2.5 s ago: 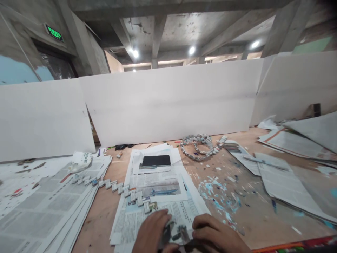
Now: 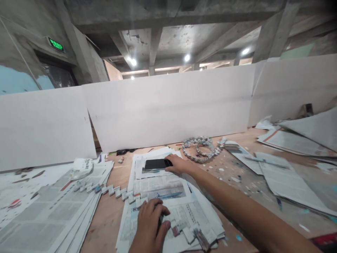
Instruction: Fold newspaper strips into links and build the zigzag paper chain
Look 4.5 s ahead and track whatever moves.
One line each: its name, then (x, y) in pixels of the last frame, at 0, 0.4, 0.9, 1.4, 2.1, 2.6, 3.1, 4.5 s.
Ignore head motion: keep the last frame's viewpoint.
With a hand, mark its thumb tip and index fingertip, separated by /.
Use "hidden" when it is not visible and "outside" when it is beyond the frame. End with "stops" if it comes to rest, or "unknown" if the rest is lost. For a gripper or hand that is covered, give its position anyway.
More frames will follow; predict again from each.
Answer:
torn newspaper piece: (157, 174) (157, 174) (157, 174) (165, 178) (163, 172) (165, 172) (167, 166) (187, 148)
left hand: (165, 222)/(169, 217) (164, 221)/(169, 217) (166, 218)/(170, 216) (167, 188)/(167, 176) (157, 184)/(156, 177) (159, 166)/(157, 160) unknown

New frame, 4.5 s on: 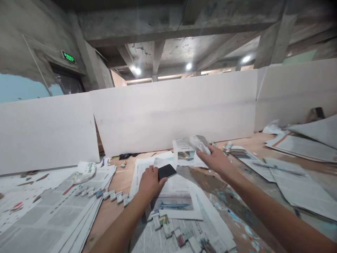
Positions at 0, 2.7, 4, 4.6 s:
torn newspaper piece: (191, 152) (173, 214) (169, 234) outside
left hand: (162, 177)/(159, 170) (137, 225)/(135, 222) (137, 227)/(135, 230) outside/(191, 241)
right hand: (197, 150)/(197, 150) (202, 207)/(198, 205) (197, 200)/(193, 205) (194, 226)/(193, 236)

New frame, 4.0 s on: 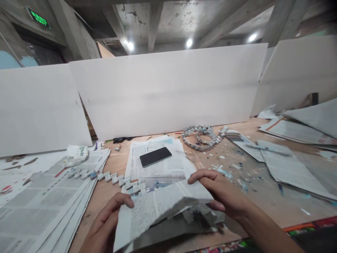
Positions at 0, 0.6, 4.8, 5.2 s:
torn newspaper piece: (163, 209) (189, 232) (166, 223) (147, 242)
left hand: (130, 206)/(128, 208) (183, 239)/(185, 215) (154, 198)/(154, 208) (135, 205)/(136, 214)
right hand: (191, 179)/(187, 183) (188, 202)/(186, 211) (169, 195)/(172, 209) (152, 200)/(154, 214)

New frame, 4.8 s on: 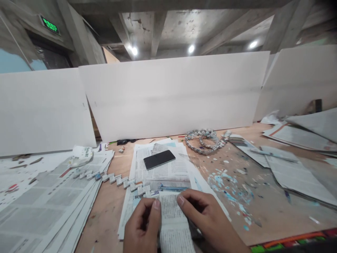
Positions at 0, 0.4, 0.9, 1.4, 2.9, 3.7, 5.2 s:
zigzag paper chain: (132, 185) (132, 185) (132, 185) (121, 187) (140, 179) stops
torn newspaper piece: (174, 226) (154, 245) (155, 233) (190, 211) (167, 226) (175, 218) (170, 211)
left hand: (161, 200)/(161, 210) (141, 207)/(142, 217) (147, 189)/(145, 189) (162, 191)/(164, 197) (155, 199)/(153, 186) (164, 205)/(168, 204) (176, 252)/(176, 222)
right hand: (176, 198)/(179, 213) (158, 203)/(161, 217) (155, 192)/(158, 193) (176, 162)/(180, 171) (168, 188)/(170, 196) (167, 187)/(166, 180) (170, 185)/(169, 178)

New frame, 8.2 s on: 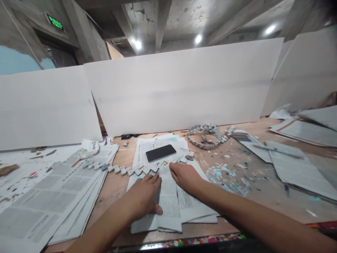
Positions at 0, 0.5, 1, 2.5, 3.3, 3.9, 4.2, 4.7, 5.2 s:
left hand: (158, 214)/(163, 179) (154, 213)/(161, 190) (140, 250)/(161, 225) (160, 198)/(164, 180) (163, 198)/(167, 170) (156, 211)/(165, 192) (139, 240)/(163, 222) (139, 247)/(164, 233) (153, 209)/(157, 202)

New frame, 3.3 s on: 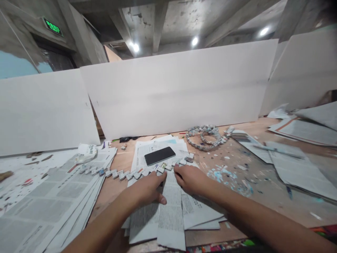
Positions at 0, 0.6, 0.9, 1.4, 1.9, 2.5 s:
torn newspaper piece: (172, 207) (172, 206) (173, 206) (173, 207) (169, 206) (164, 201)
left hand: (162, 203)/(167, 174) (156, 218)/(164, 197) (138, 251)/(163, 230) outside/(164, 242) (152, 217)/(156, 208) (161, 211)/(160, 200)
right hand: (174, 180)/(175, 175) (175, 181)/(175, 175) (175, 181)/(175, 175) (175, 181)/(175, 175) (170, 171)/(172, 173) (173, 162)/(177, 168)

